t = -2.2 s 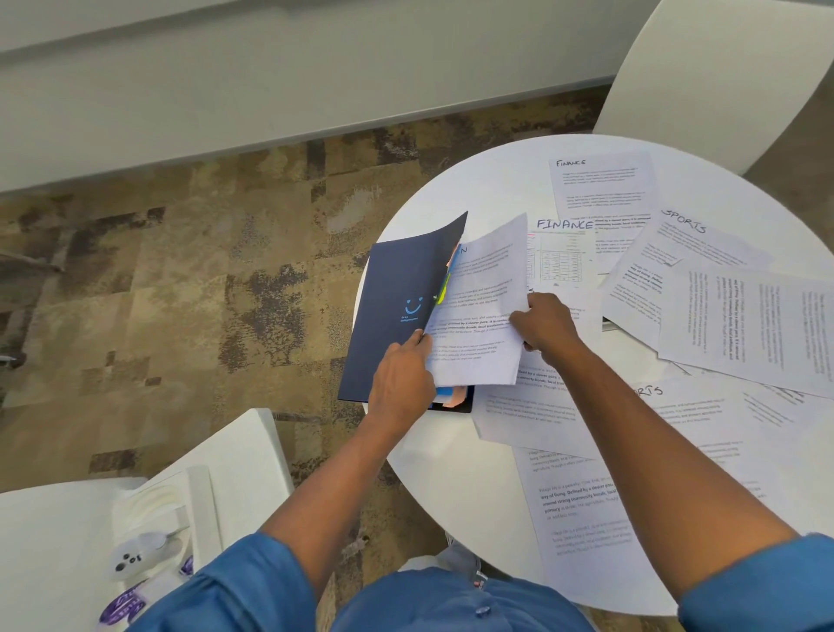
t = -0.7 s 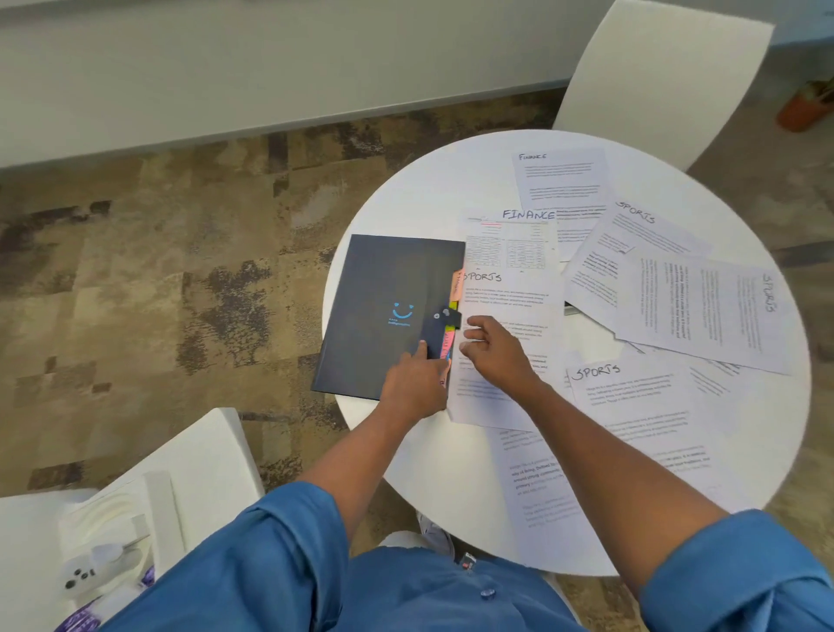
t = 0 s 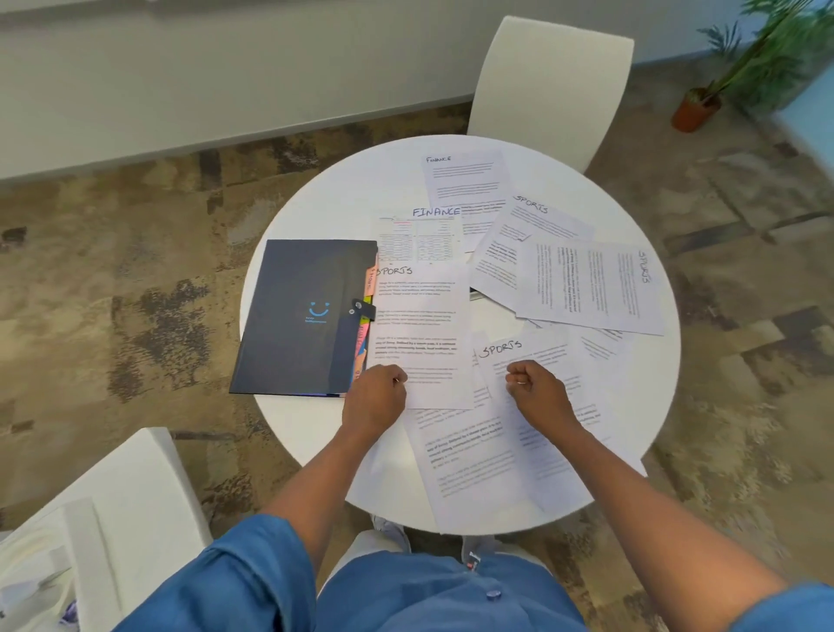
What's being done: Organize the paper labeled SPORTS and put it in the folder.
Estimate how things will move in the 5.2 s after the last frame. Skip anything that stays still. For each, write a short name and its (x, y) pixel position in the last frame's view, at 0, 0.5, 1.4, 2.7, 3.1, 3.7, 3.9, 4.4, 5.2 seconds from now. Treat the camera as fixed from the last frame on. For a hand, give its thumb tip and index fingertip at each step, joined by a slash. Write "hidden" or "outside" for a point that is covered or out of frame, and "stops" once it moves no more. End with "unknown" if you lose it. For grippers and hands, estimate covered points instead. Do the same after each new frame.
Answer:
SPORTS sheet: (550, 417) (550, 417) (578, 415) (405, 358) (367, 351) (355, 357) (369, 362) (422, 367) (493, 359)
SPORTS sheet: (421, 332) (421, 332) (421, 332) (421, 332) (421, 332) (443, 325) (481, 305) (568, 284) (505, 346)
left hand: (395, 383)/(406, 379) (466, 401)/(463, 389) (518, 419)/(512, 407) (373, 373)/(371, 367) (333, 360)/(333, 355) (320, 363)/(320, 359) (336, 367)/(335, 361) (391, 374)/(391, 367) (464, 350)/(460, 352)
right hand: (516, 385)/(510, 373) (585, 398)/(585, 379) (616, 390)/(615, 391) (487, 356)/(486, 354) (445, 359)/(473, 344) (488, 344)/(491, 342) (528, 334)/(528, 332) (611, 323)/(608, 322) (561, 361)/(556, 359)

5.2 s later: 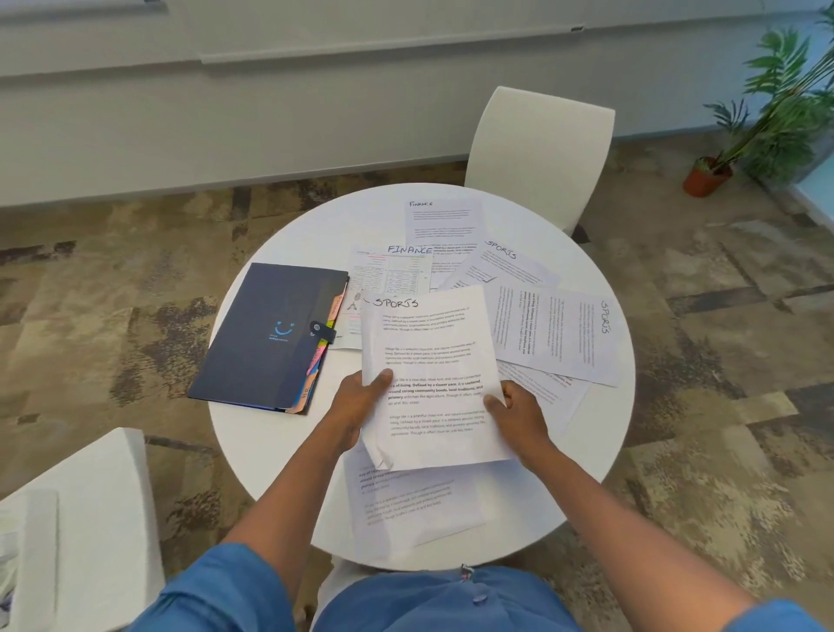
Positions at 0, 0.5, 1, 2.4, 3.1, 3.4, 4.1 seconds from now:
SPORTS sheet: (437, 375) (433, 369) (442, 362) (414, 364) (416, 359) (417, 356) (396, 374)
SPORTS sheet: (550, 330) (550, 330) (550, 330) (550, 330) (563, 306) (562, 298) (556, 312)
left hand: (393, 374)/(393, 377) (399, 376)/(396, 369) (405, 381)/(405, 371) (383, 376)/(381, 368) (384, 374)/(381, 369) (385, 371)/(383, 366) (357, 380)/(352, 369)
right hand: (490, 396)/(487, 394) (482, 393)/(485, 397) (482, 382)/(488, 365) (543, 377)/(559, 374) (589, 379)/(622, 373) (601, 363)/(605, 361) (612, 287)/(604, 291)

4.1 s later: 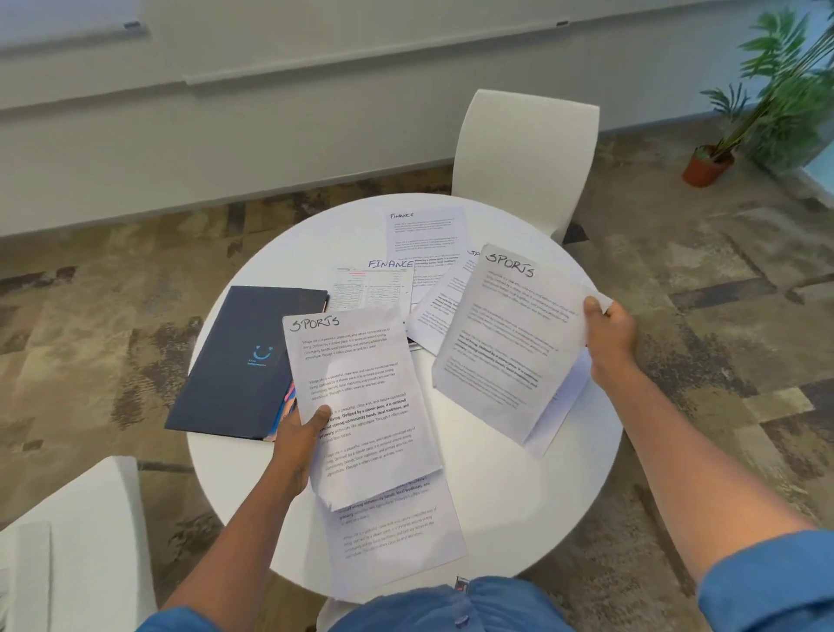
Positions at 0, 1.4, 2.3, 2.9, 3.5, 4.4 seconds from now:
SPORTS sheet: (365, 401) (365, 437) hidden hidden hidden hidden
SPORTS sheet: (513, 340) (462, 428) (403, 429) (406, 400) (394, 406) (406, 398)
left hand: (329, 407)/(325, 396) (363, 422)/(372, 418) (367, 423)/(373, 413) (364, 416)/(359, 400) (360, 420)/(357, 411) (360, 415)/(354, 405)
right hand: (590, 299)/(583, 303) (474, 339)/(479, 342) (464, 349)/(484, 347) (446, 397)/(452, 373) (450, 406)/(450, 384) (467, 404)/(460, 393)

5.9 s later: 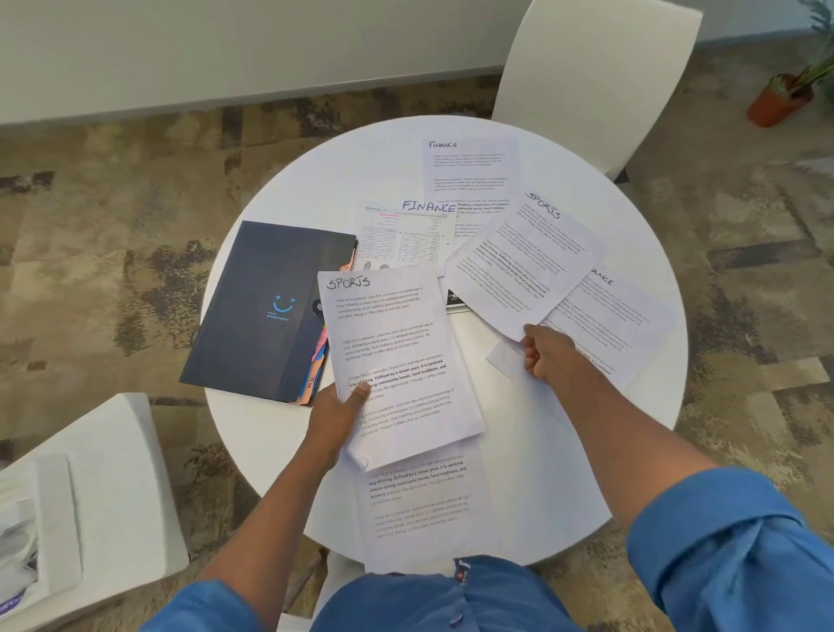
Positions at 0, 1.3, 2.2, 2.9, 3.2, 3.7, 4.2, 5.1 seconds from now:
SPORTS sheet: (400, 365) (410, 383) (404, 395) (416, 401) (418, 442) hidden hidden hidden
SPORTS sheet: (524, 266) (555, 348) (576, 376) (542, 343) (471, 378) (439, 397) (423, 402) (476, 405)
left hand: (366, 382)/(365, 380) (368, 401)/(368, 394) (361, 414)/(360, 406) (376, 417)/(373, 406) (382, 416)/(380, 403) (368, 389)/(382, 397) (389, 406)/(381, 390) (415, 397)/(406, 376)
right hand: (520, 336)/(524, 337) (613, 402)/(610, 399) (633, 419)/(638, 408) (595, 411)/(597, 388) (542, 424)/(539, 403) (518, 429)/(516, 413) (500, 434)/(500, 419) (516, 405)/(522, 391)

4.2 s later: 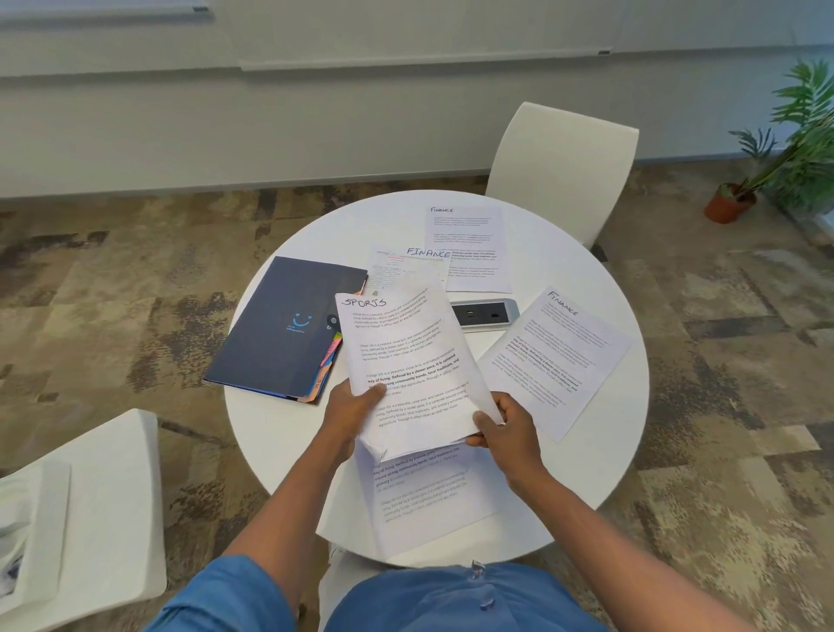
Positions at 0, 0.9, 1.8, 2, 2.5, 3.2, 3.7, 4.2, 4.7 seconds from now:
SPORTS sheet: (414, 370) (455, 371) (448, 374) (445, 373) (451, 371) (422, 388) (424, 379) (425, 386) (418, 368)
left hand: (386, 389)/(380, 380) (408, 375)/(402, 360) (394, 375)/(392, 362) (386, 377)/(387, 362) (389, 372)/(398, 362) (358, 384)/(367, 379) (316, 358)/(298, 341) (322, 365)/(302, 343) (303, 357)/(295, 334)
right hand: (479, 411)/(479, 400) (492, 385)/(497, 373) (499, 389)/(503, 371) (500, 392)/(500, 378) (508, 396)/(500, 381) (478, 397)/(478, 397) (471, 394)/(470, 392) (469, 404)/(468, 402) (463, 386)/(462, 383)

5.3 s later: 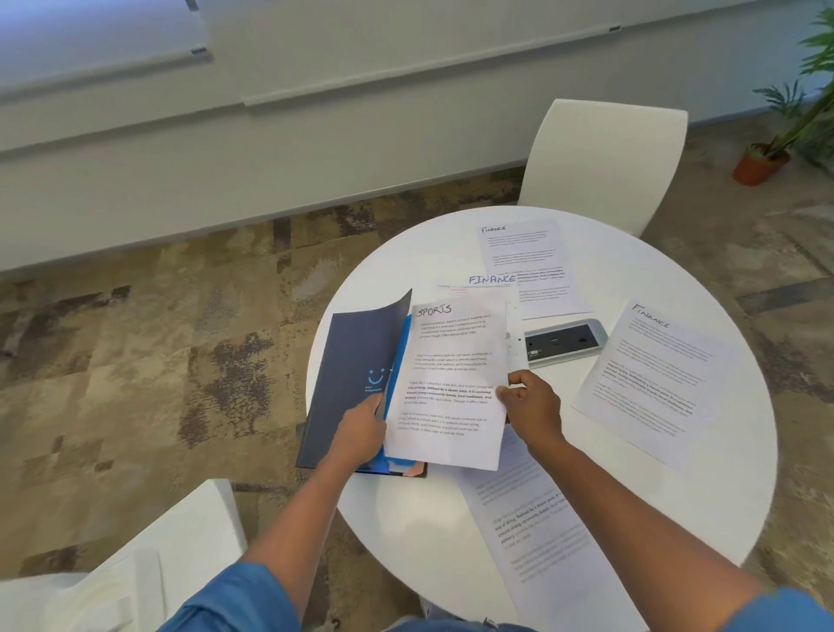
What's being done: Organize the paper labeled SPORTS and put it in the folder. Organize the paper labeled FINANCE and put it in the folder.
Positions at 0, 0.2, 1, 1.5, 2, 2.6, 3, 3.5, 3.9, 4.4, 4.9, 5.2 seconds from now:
navy folder with smiley face: (356, 384) (352, 384) (357, 383) (360, 384) (361, 385) (371, 392) stops
SPORTS sheet: (450, 382) (438, 384) (407, 385) (401, 388) (397, 393) hidden hidden hidden hidden hidden hidden hidden
FINANCE text sheet: (532, 521) (532, 521) (532, 521) (532, 521) (532, 521) (532, 521) (532, 521) (532, 521) (536, 502) (570, 467) (563, 431) (533, 431)
FINANCE text sheet: (654, 379) (654, 379) (654, 379) (654, 379) (654, 379) (654, 379) (654, 379) (654, 379) (654, 379) (654, 379) (654, 379) (636, 388)
left hand: (382, 414)/(390, 404) (383, 406)/(390, 407) (383, 405)/(388, 401) (385, 403)/(387, 395) (379, 405)/(384, 390) (410, 429)/(409, 426) (426, 435)/(416, 417) (471, 504)/(457, 482) (494, 517)/(469, 501) (538, 496)/(527, 511) (529, 467)/(531, 459) (504, 464)/(507, 458)
right hand: (501, 387)/(504, 385) (487, 391)/(492, 387) (430, 389)/(434, 386) (418, 389)/(418, 388) (404, 390)/(410, 389) (460, 434)/(461, 429) (553, 469)/(552, 462) (606, 496)/(604, 484) (598, 502)/(603, 494) (625, 471)/(620, 467) (653, 440)/(643, 422) (677, 467)/(658, 444)

